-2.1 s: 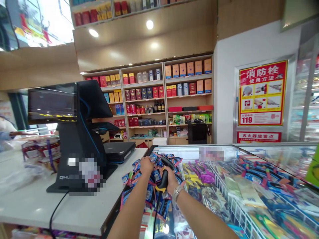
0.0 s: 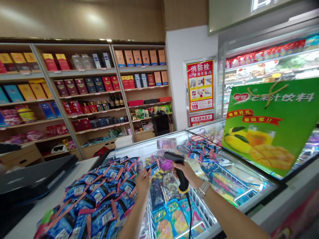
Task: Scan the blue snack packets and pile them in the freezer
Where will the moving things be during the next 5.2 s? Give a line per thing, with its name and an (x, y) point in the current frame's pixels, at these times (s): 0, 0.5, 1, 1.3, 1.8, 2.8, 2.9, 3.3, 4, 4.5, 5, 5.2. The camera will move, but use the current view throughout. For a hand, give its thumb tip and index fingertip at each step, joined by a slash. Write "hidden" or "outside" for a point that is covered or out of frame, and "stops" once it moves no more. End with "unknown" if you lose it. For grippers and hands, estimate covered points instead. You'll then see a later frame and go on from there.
black and yellow barcode scanner: (179, 169) (207, 153) (203, 156) (167, 164) (104, 189) (175, 171) (175, 171) (170, 172) (208, 154) (209, 153) (155, 176) (157, 179)
blue snack packet: (153, 168) (192, 147) hidden hidden hidden hidden hidden hidden hidden hidden hidden hidden
blue snack packet: hidden hidden hidden hidden hidden hidden hidden hidden hidden hidden (140, 172) (146, 175)
left hand: (154, 169)/(154, 169) (192, 151)/(192, 146) (167, 154)/(169, 150) (121, 165)/(124, 161) (84, 181)/(89, 178) (153, 166)/(150, 172) (151, 167)/(149, 173) (150, 167)/(149, 171) unknown
right hand: (172, 164)/(173, 167) (207, 149)/(205, 148) (202, 152)/(200, 150) (165, 159)/(165, 157) (107, 177)/(102, 180) (169, 165)/(170, 166) (168, 170)/(171, 171) (167, 179)/(172, 181) (207, 150)/(207, 149) (206, 149)/(207, 149) (151, 167)/(153, 171) (153, 171)/(154, 176)

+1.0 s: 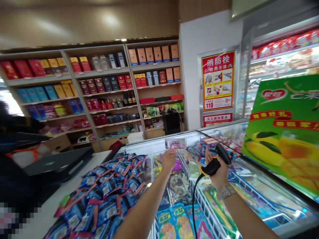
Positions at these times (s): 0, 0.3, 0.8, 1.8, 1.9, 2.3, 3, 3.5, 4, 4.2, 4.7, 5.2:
black and yellow barcode scanner: (216, 162) (173, 167) (111, 183) (182, 176) (182, 176) (175, 176) (223, 161) (223, 160) (160, 177) (162, 181) (162, 181) (165, 176)
blue snack packet: hidden hidden hidden hidden hidden hidden hidden hidden (146, 170) (151, 174) (152, 171) (151, 170)
left hand: (174, 156)/(176, 151) (128, 162)/(130, 158) (95, 173)/(100, 171) (158, 167)/(156, 173) (157, 167)/(154, 173) (156, 167)/(155, 172) unknown
right hand: (214, 157)/(213, 156) (171, 161)/(171, 159) (114, 172)/(109, 175) (175, 169)/(177, 169) (174, 173)/(177, 176) (172, 183)/(177, 186) (222, 156)/(222, 155) (220, 155)/(221, 155) (156, 167)/(158, 172) (159, 172)/(159, 177) (158, 173)/(159, 173) (164, 168)/(161, 168)

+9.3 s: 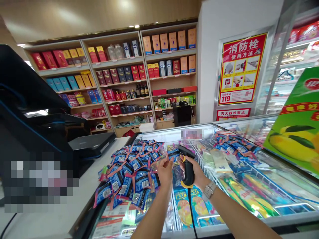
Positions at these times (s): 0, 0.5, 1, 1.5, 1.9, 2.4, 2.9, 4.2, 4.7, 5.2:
black and yellow barcode scanner: (188, 165) (186, 163) (187, 158) (237, 153) (238, 152) (201, 154) (146, 173) (191, 162) (212, 152) (228, 153)
blue snack packet: (173, 155) (166, 153) (166, 153) (216, 149) hidden hidden hidden hidden hidden hidden
blue snack packet: hidden hidden hidden hidden hidden hidden (137, 162) (171, 155) (182, 156) (219, 144)
left hand: (172, 157)/(170, 159) (165, 153)/(162, 159) (167, 154)/(165, 158) (214, 151)/(214, 151) (216, 144)/(215, 143) (170, 145)/(171, 143) (139, 164)/(137, 161) (170, 156)/(167, 161) (180, 155)/(179, 157) (213, 146)/(216, 144)
right hand: (183, 156)/(183, 157) (181, 164)/(187, 171) (183, 160)/(187, 164) (239, 147)/(236, 149) (238, 148)/(237, 148) (200, 147)/(200, 149) (143, 164)/(142, 168) (188, 168)/(194, 172) (208, 145)/(208, 148) (230, 149)/(230, 149)

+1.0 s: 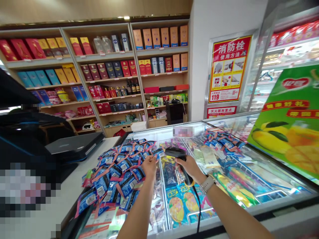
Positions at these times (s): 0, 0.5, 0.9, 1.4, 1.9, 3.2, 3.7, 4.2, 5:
black and yellow barcode scanner: (178, 158) (225, 151) (226, 149) (192, 153) (136, 176) (182, 161) (202, 150) (217, 151) (177, 156)
blue snack packet: (157, 153) (206, 147) hidden hidden hidden hidden hidden hidden hidden
blue snack packet: hidden hidden hidden hidden (127, 164) (162, 156) (174, 155) (209, 142) hidden
left hand: (158, 154)/(156, 158) (204, 149)/(205, 149) (206, 142)/(205, 141) (162, 145)/(163, 143) (129, 166)/(127, 163) (161, 156)/(159, 162) (172, 155)/(171, 157) (203, 144)/(207, 142) (153, 145)/(155, 141)
right hand: (174, 160)/(178, 164) (227, 144)/(225, 146) (226, 145)/(225, 146) (191, 146)/(191, 148) (133, 166)/(132, 170) (179, 168)/(185, 171) (199, 144)/(198, 147) (219, 146)/(219, 147) (176, 149)/(177, 150)

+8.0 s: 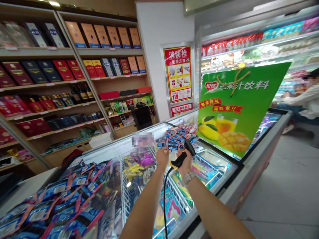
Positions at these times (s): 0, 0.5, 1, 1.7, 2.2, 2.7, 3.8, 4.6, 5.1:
black and yellow barcode scanner: (183, 154) (182, 155) (125, 192) (120, 196) (136, 177) (120, 191) (176, 153) (127, 190) (86, 237)
blue snack packet: hidden hidden (84, 200) (111, 194) (119, 176) (105, 185) (165, 148) hidden hidden
left hand: (169, 150)/(169, 150) (159, 152)/(160, 151) (87, 210)/(80, 217) (110, 195)/(110, 186) (122, 182)/(118, 181) (102, 187)/(101, 190) (162, 148)/(161, 146) (88, 200)/(89, 193) outside/(62, 237)
right hand: (185, 150)/(183, 150) (183, 148)/(182, 151) (120, 185)/(120, 190) (112, 188)/(115, 189) (134, 169)/(131, 169) (120, 201)/(126, 208) (176, 148)/(177, 150) (123, 181)/(123, 183) (76, 223)/(79, 224)

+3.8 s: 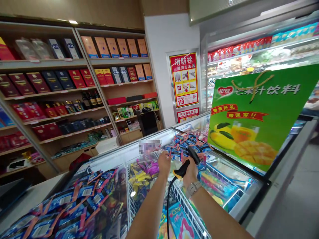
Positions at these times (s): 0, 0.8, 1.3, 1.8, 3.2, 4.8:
black and yellow barcode scanner: (187, 163) (136, 205) outside (131, 212) (150, 190) hidden
left hand: (171, 156)/(170, 154) (94, 215)/(96, 206) outside (96, 216)/(86, 214) (137, 189)/(134, 182) unknown
right hand: (187, 157)/(188, 159) (131, 194)/(132, 196) outside (125, 202)/(127, 206) (145, 179)/(144, 180) unknown

